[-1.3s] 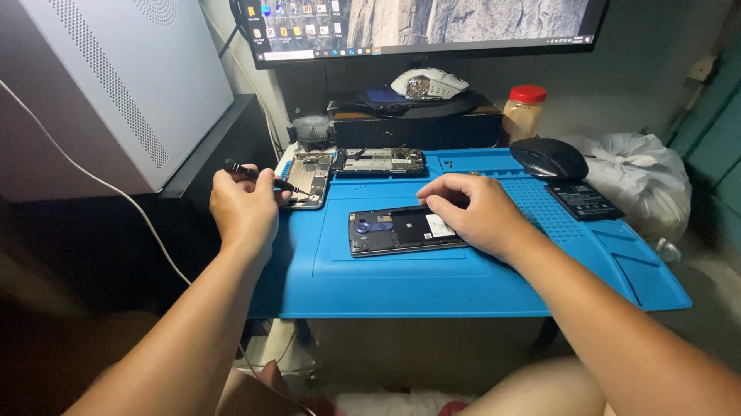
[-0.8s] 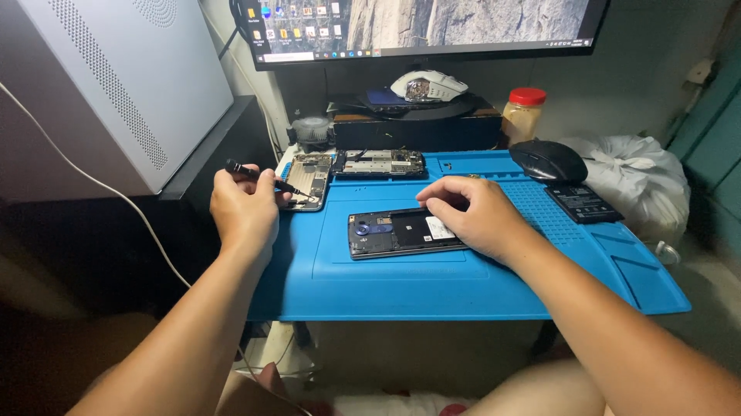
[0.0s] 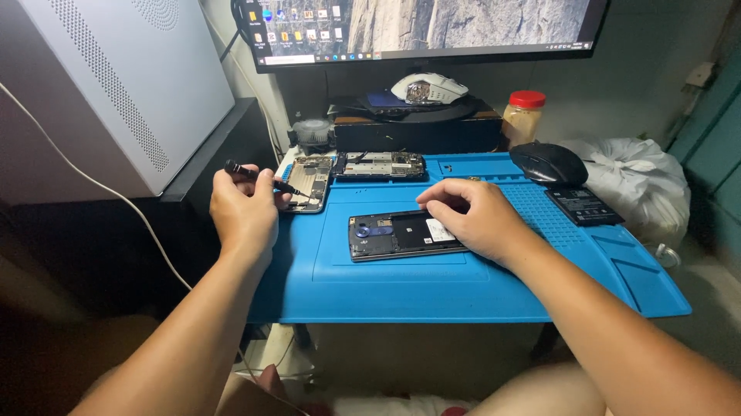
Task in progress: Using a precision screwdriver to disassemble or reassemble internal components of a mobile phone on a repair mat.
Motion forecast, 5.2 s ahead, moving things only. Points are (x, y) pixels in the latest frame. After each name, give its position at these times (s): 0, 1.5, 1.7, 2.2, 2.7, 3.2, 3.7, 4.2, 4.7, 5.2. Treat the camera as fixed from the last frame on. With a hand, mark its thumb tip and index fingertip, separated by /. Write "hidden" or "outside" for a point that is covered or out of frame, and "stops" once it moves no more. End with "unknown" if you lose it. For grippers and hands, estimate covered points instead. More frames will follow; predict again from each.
black precision screwdriver: (274, 184) (274, 185) (274, 184) (273, 184) (273, 184) (273, 183) (307, 173) (367, 176) (377, 168) (389, 166)
left hand: (271, 171)/(256, 167) (271, 172)/(258, 168) (268, 172)/(256, 167) (267, 171)/(255, 168) (266, 172)/(256, 168) (263, 171)/(253, 169) (311, 161)/(278, 140) (370, 169)/(349, 128) (383, 170)/(377, 125) (394, 165)/(384, 127)

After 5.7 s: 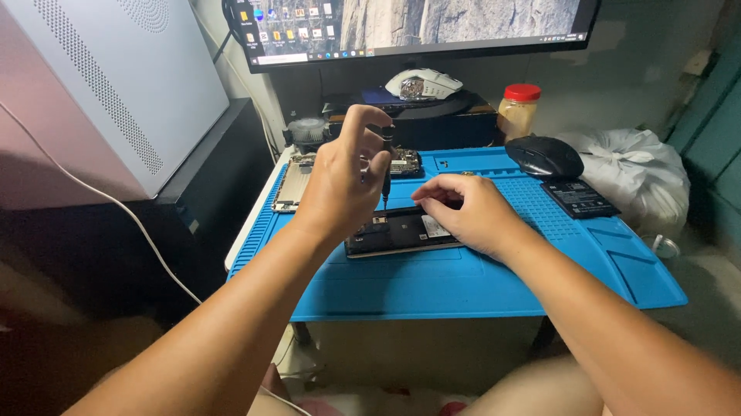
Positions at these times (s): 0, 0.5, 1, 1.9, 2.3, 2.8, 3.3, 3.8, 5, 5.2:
black precision screwdriver: (387, 165) (384, 168) (382, 168) (376, 169) (375, 168) (376, 169) (374, 169) (373, 166) (314, 139) (335, 159)
left hand: (385, 155)/(385, 122) (382, 155)/(381, 122) (381, 155)/(378, 124) (377, 155)/(366, 124) (377, 158)/(366, 125) (376, 158)/(365, 124) (375, 159)/(364, 125) (374, 167)/(363, 124) (323, 126)/(306, 124) (347, 150)/(313, 122)

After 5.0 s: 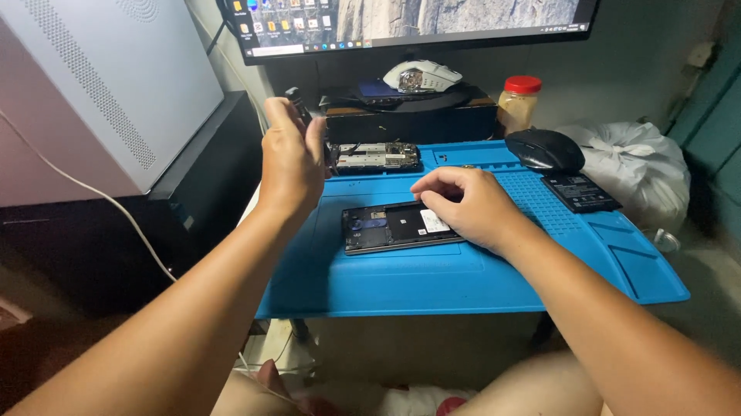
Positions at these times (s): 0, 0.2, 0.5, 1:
black precision screwdriver: (311, 133) (333, 153) (360, 175) (364, 178)
left hand: (320, 120)/(303, 117) (345, 145)/(310, 116) (370, 175)/(342, 132) (372, 177)/(350, 138)

